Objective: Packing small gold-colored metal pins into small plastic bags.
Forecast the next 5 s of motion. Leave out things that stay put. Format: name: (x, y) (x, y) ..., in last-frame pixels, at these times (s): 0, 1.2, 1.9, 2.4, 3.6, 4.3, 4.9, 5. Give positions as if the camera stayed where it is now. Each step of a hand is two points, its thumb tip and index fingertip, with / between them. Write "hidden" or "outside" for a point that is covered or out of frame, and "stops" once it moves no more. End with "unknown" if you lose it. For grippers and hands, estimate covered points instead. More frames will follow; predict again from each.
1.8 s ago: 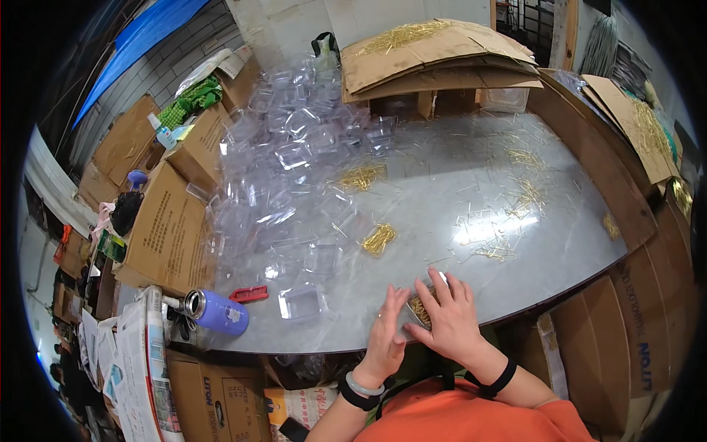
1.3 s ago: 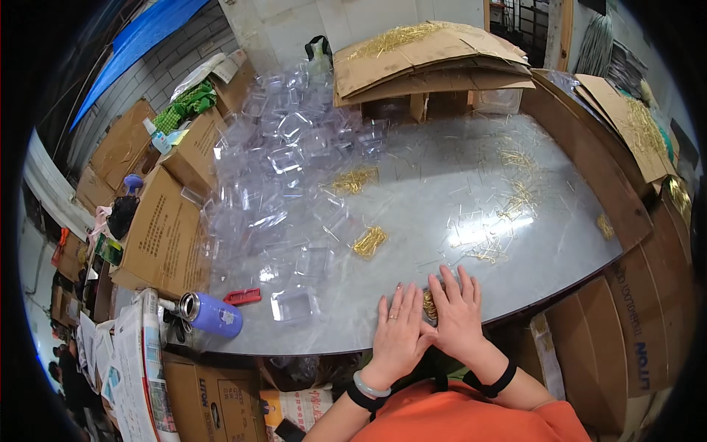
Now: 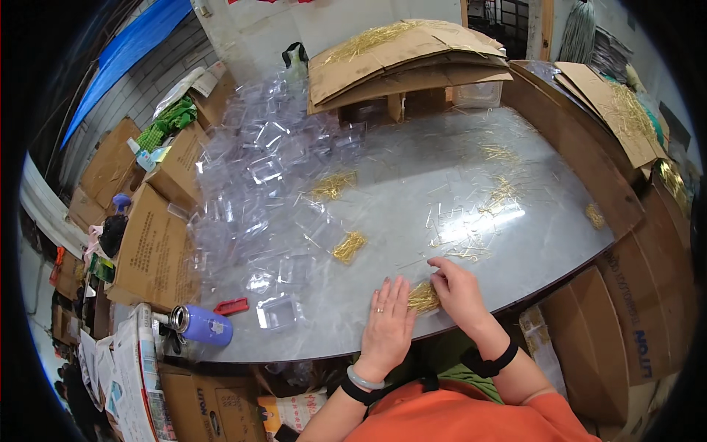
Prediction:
clear plastic box of gold pins: (422, 297) (588, 225) stops
bunch of loose gold pins: hidden hidden (436, 270) (424, 274) (422, 295) (422, 301) stops
left hand: (412, 313)/(404, 282) (401, 318)/(385, 287) (422, 318)/(399, 288) (422, 321)/(399, 287) (429, 310)/(405, 277) (425, 315)/(413, 282) (427, 315)/(421, 287) (427, 316)/(420, 287)
right hand: (433, 277)/(432, 262) (595, 224)/(609, 219) (438, 295)/(438, 264) (422, 287)/(429, 260) (442, 291)/(434, 272) (443, 301)/(440, 287) (431, 253)/(429, 245) (431, 260)/(428, 253)

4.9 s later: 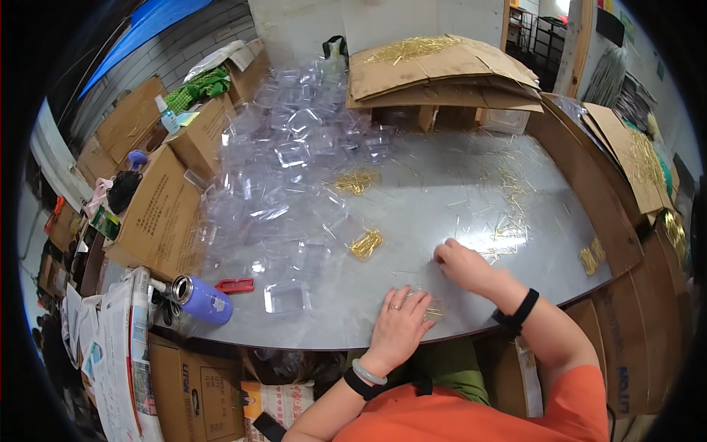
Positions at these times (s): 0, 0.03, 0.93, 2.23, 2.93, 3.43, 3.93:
bunch of loose gold pins: (429, 311) (427, 310) (422, 305) (426, 310) (406, 303) (398, 314) (399, 316)
left hand: (429, 321)/(428, 292) (430, 322)/(428, 293) (432, 321)/(405, 283) (428, 322)/(420, 293) (411, 307)/(397, 279) (393, 331)/(386, 294) (399, 334)/(393, 300)
right hand: (441, 262)/(440, 254) (440, 268)/(437, 261) (445, 306)/(440, 287) (456, 308)/(447, 290) (418, 324)/(413, 298) (414, 325)/(409, 303) (416, 325)/(413, 305)

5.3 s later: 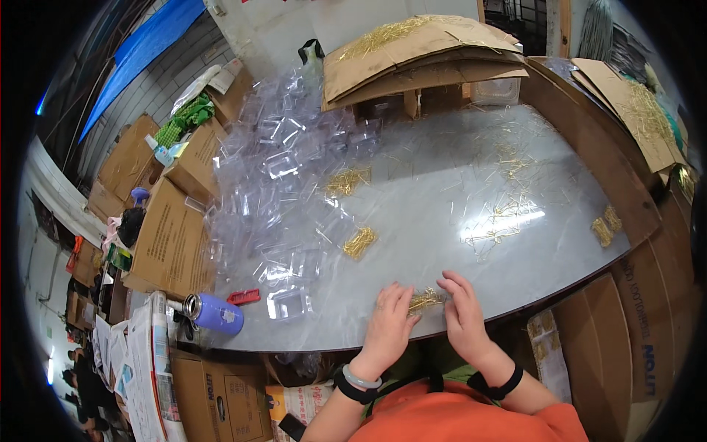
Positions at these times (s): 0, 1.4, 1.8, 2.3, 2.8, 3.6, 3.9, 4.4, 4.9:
clear plastic box of gold pins: (358, 242) (358, 242) (358, 242) (358, 242) (358, 242) (358, 242) (358, 242) (367, 260) (413, 362)
bunch of loose gold pins: (424, 299) (417, 303) (416, 300) (416, 301) (407, 307) (408, 307) (418, 302) (417, 305) (418, 309)
left hand: (415, 316)/(412, 288) (414, 315)/(412, 289) (412, 313)/(407, 289) (410, 316)/(411, 290) (410, 318)/(400, 281) (425, 348)/(398, 317) (353, 271)/(358, 272) (355, 269)/(359, 275) (396, 369)/(399, 374)
right hand: (449, 308)/(440, 283) (441, 328)/(448, 286) (438, 324)/(442, 305) (435, 302)/(432, 287) (420, 317)/(410, 294) (427, 317)/(419, 295) (440, 308)/(429, 290) (440, 309)/(428, 291) (440, 314)/(428, 295)

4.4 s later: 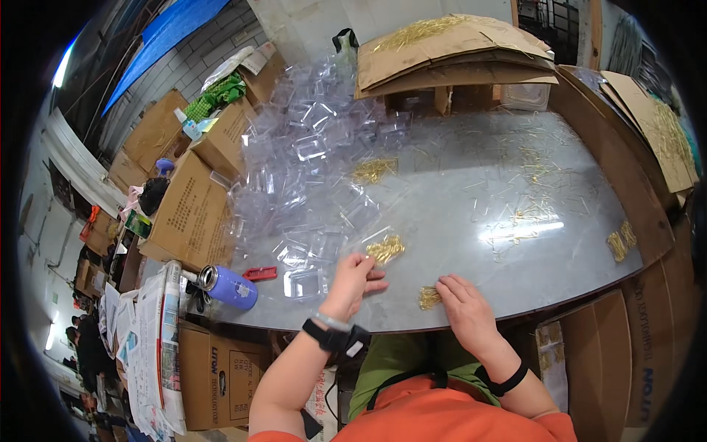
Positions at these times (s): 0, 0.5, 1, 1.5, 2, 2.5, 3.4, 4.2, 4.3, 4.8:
clear plastic box of gold pins: (384, 249) (421, 354) (417, 348) (412, 320) (427, 297) (430, 296) (427, 298) (429, 297) (428, 298) (423, 302)
bunch of loose gold pins: (429, 297) (429, 302) (416, 344) hidden hidden hidden hidden hidden hidden hidden
left hand: (371, 257)/(374, 263) (401, 360)/(404, 365) (403, 350)/(408, 356) (395, 322)/(402, 328) (425, 318)/(414, 283) (424, 317)/(417, 286) unknown
right hand: (451, 304)/(441, 285) (450, 309)/(440, 289) (438, 352)/(429, 335) (433, 331)/(421, 316) (443, 310)/(445, 284) (436, 308)/(441, 277) (436, 294)/(434, 266) (425, 321)/(434, 285) (427, 315)/(433, 281) (426, 323)/(429, 290)

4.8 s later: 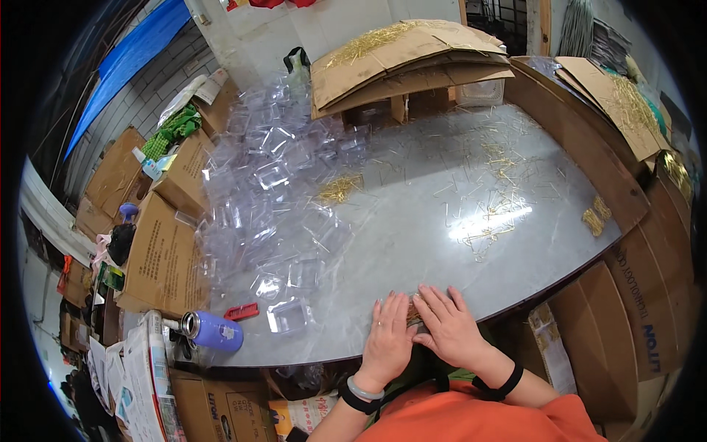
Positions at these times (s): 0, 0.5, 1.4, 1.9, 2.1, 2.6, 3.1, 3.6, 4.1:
clear plastic box of gold pins: (413, 314) (405, 314) (411, 314) (425, 313) (434, 310) (437, 299) (433, 303) (420, 307) (567, 246)
left hand: (414, 328)/(404, 297) (409, 327)/(388, 292) (397, 322)/(398, 302) (378, 329)/(382, 296) (400, 329)/(395, 299) (432, 318)/(423, 288) (429, 320)/(424, 293) (421, 321)/(408, 288) (417, 324)/(398, 289)
right hand: (420, 333)/(417, 301) (410, 331)/(409, 295) (413, 332)/(406, 299) (417, 330)/(420, 297) (430, 328)/(433, 297) (447, 319)/(454, 267) (435, 327)/(437, 287) (438, 316)/(424, 290) (565, 262)/(578, 244)

